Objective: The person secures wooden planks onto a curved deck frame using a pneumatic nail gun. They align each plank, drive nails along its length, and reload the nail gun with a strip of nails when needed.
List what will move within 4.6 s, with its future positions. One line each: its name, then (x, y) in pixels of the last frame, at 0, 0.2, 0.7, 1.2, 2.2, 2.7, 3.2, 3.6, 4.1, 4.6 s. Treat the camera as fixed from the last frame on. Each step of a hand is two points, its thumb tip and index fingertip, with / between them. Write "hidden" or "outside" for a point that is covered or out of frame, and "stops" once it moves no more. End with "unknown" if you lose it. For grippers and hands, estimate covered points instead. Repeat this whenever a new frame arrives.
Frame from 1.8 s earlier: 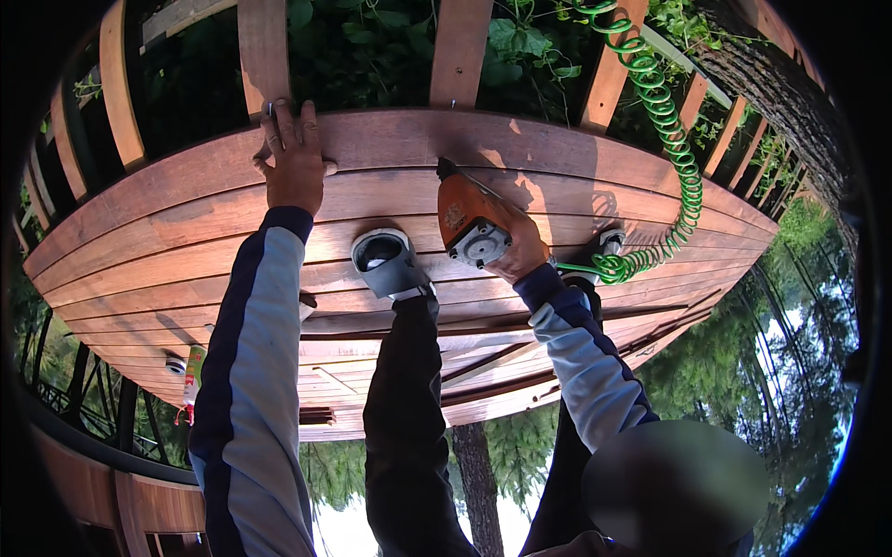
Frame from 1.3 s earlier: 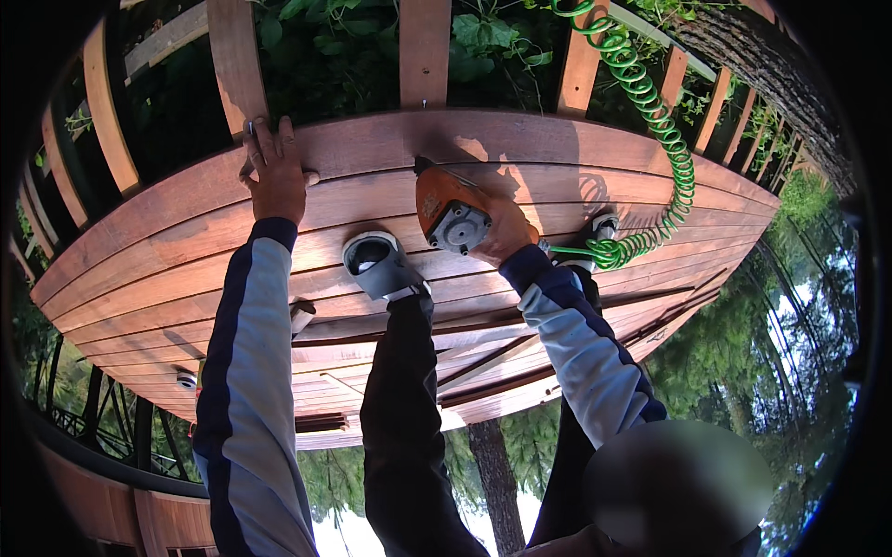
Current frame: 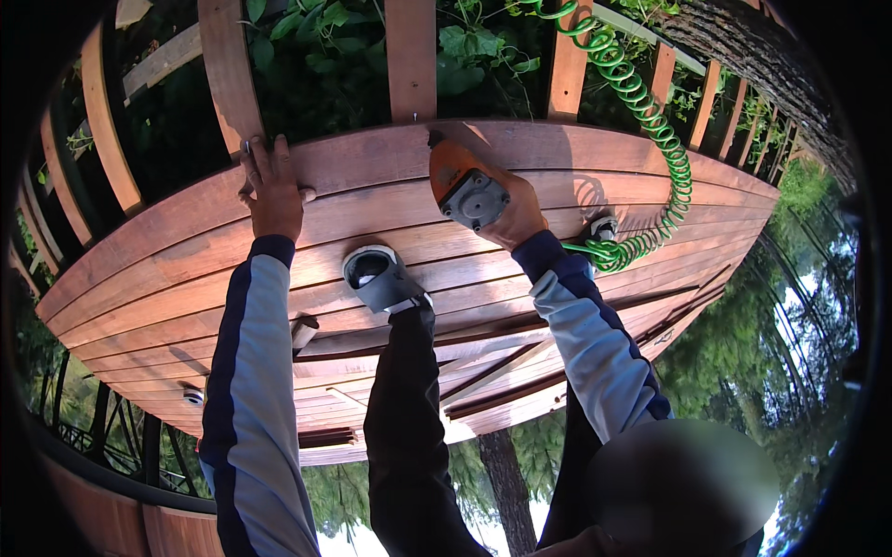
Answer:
orange pneumatic nail gun: (467, 185) (470, 185) (472, 187) (466, 223) (472, 222) (519, 233) (586, 188) (580, 173) stops
green coiled air hose: (673, 153) (673, 151) (675, 151) (664, 146) (670, 157) (688, 168) (690, 172) (690, 166) (685, 156) (686, 154)
right hand: (462, 213)/(467, 170) (464, 207)/(470, 166) (470, 218)/(473, 172) (463, 253)/(467, 196) (476, 254)/(476, 196) (518, 265)/(524, 206) (585, 216)/(590, 174) (576, 197)/(579, 155) (576, 198)/(579, 158) (570, 205)/(573, 159)

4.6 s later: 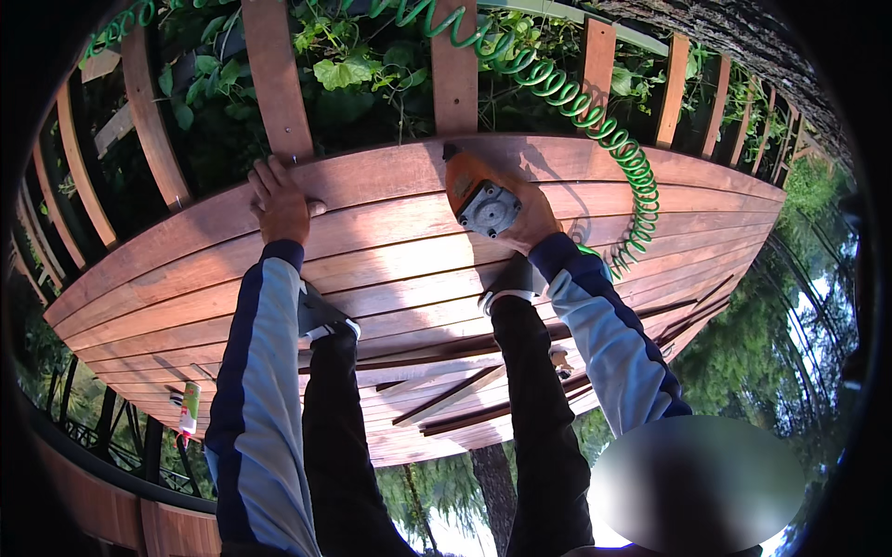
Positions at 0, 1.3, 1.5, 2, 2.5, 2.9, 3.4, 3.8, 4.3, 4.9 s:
orange pneumatic nail gun: (482, 196) (471, 226) (475, 240) (481, 237) (480, 238) (481, 248) (540, 182) (544, 181) (621, 314) (662, 496)
green coiled air hose: (627, 150) (630, 162) (630, 163) (632, 165) (637, 172) (639, 174) (635, 162) (631, 157) (666, 158) (808, 368)
left hand: (317, 207)/(271, 158) (318, 206)/(269, 157) (321, 205)/(269, 156) (320, 207)/(270, 156) (318, 206)/(268, 157) (313, 207)/(266, 157) (312, 205)/(264, 155) (313, 204)/(265, 155) (397, 314)/(370, 268) outside
right hand: (476, 227)/(480, 174) (473, 261)/(476, 202) (479, 272)/(480, 214) (482, 269)/(484, 210) (477, 268)/(485, 209) (479, 275)/(486, 223) (531, 216)/(545, 173) (531, 210)/(545, 165) (589, 340)/(600, 300) (661, 499)/(667, 471)

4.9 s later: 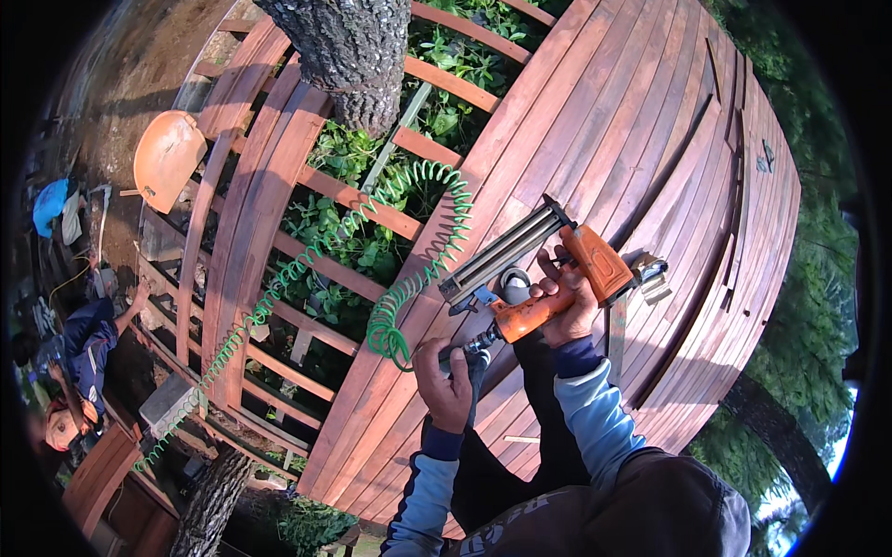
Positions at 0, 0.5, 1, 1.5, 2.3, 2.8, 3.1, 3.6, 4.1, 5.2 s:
orange pneumatic nail gun: (546, 273) (595, 295) (556, 335) (548, 337) (684, 292) (622, 255) (607, 254) (591, 283) hidden (589, 283)
green coiled air hose: (425, 174) (488, 164) (525, 185) (556, 210) (629, 212) (526, 200) (529, 216) (550, 260) hidden (561, 270)
left hand: (460, 349)/(447, 338) (523, 293)/(512, 289) (490, 364)/(486, 307) (477, 349)/(484, 300) (634, 257)/(648, 225) (580, 252)/(590, 221) (567, 247)/(581, 220) (617, 253)/(615, 245) (639, 272)/(646, 263) (635, 268)/(639, 259)
right hand: (570, 274)/(564, 256) (615, 304)/(612, 292) (570, 346)/(571, 325) (567, 352)/(567, 339) (682, 302)/(684, 276) (632, 263)/(631, 250) (614, 263)/(616, 250) (591, 289)/(594, 277) unknown

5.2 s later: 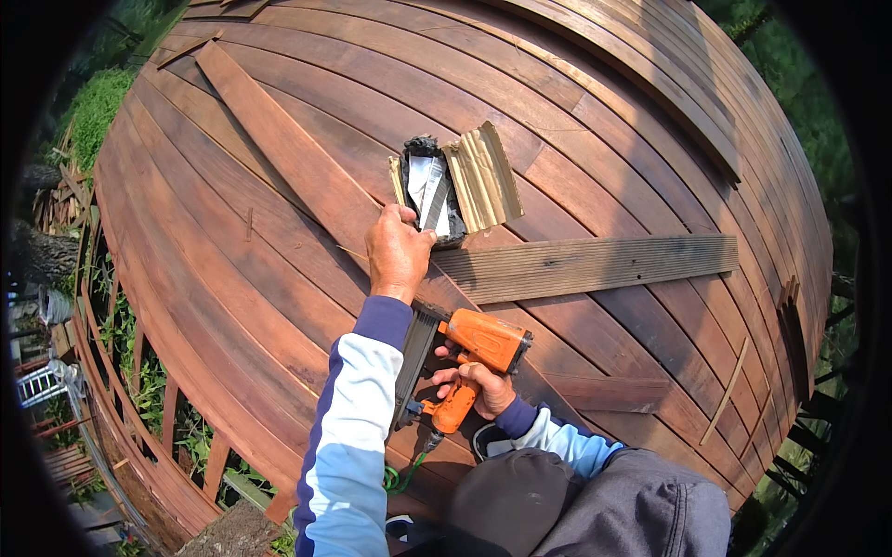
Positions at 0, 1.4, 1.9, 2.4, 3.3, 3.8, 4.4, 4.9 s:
green coiled air hose: (393, 480) (317, 533) (318, 534) (316, 535) (322, 537) (319, 536) stops
silver strip of nails: (435, 203) (413, 379) (427, 378) (369, 382) (414, 363) (407, 360) (374, 366) (385, 369)
left hand: (430, 232)/(412, 218) (402, 390)/(413, 370) (414, 392)/(420, 387) (371, 391)/(361, 386) (422, 384)/(402, 370) (408, 382)/(400, 372) (359, 369)/(353, 362) (368, 348)/(360, 331)

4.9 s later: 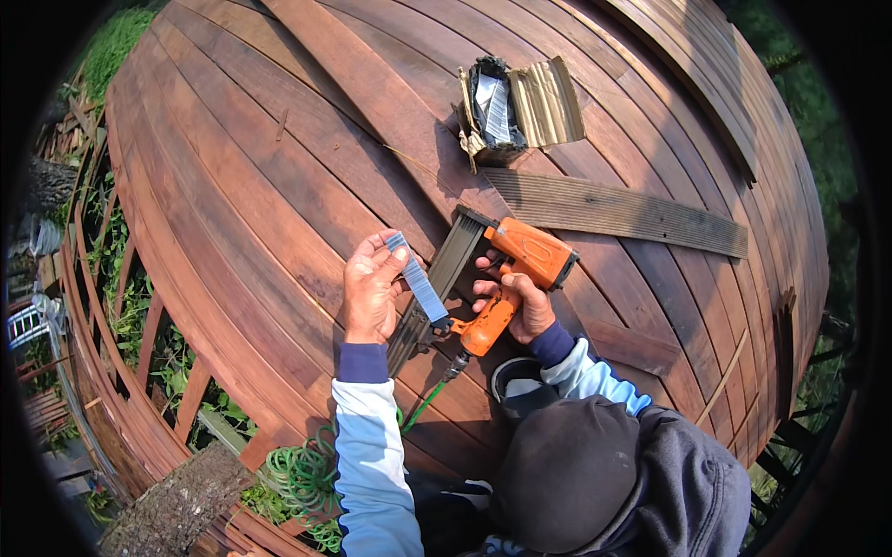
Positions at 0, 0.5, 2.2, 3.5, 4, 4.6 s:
silver strip of nails: (417, 277) (434, 272) (460, 240) (456, 250) stops
left hand: (405, 248)/(394, 234) (441, 264)/(434, 240) (463, 266)/(458, 251) (445, 276)/(428, 267) (393, 368)/(382, 360) (353, 391)/(357, 414)

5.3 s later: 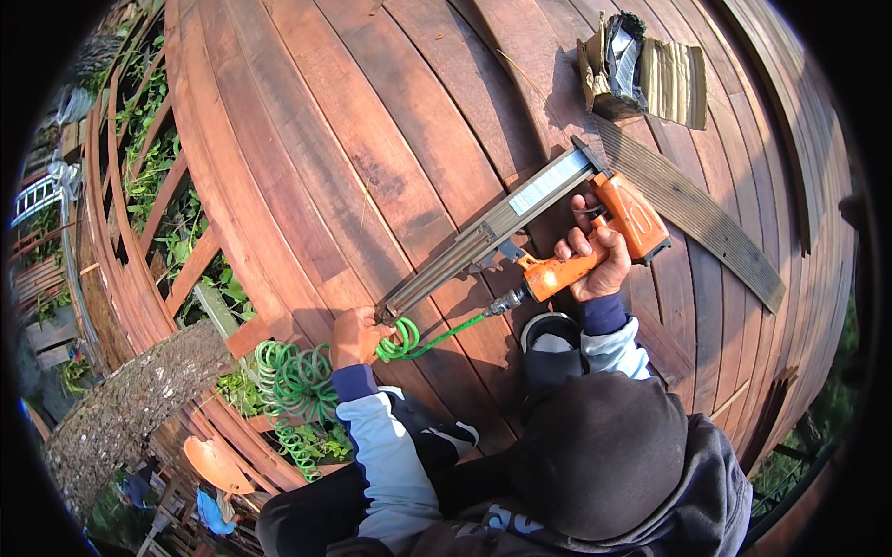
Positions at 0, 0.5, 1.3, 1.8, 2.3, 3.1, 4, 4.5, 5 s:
orange pneumatic nail gun: (567, 228) (569, 225) (568, 224) (566, 223) (568, 225) (567, 224) (542, 200) (530, 86) (489, 32)
green coiled air hose: (295, 383) (296, 380) (309, 384) (311, 384) (310, 384) (316, 382) (281, 397) (270, 390) (308, 369)
left hand: (380, 334)/(382, 315) (386, 331)/(397, 302) (384, 267)/(424, 284) (386, 279)/(409, 291) (398, 281)/(423, 297) (431, 253)/(423, 245) (444, 236)/(462, 258) (404, 274)/(374, 232) (344, 385)/(326, 375)
right hand: (604, 232)/(591, 197) (608, 231)/(596, 196) (596, 232)/(586, 199) (595, 233)/(584, 200) (593, 235)/(582, 200) (587, 242)/(572, 202) (558, 226)/(544, 172) (581, 94)/(535, 55) (540, 5)/outside

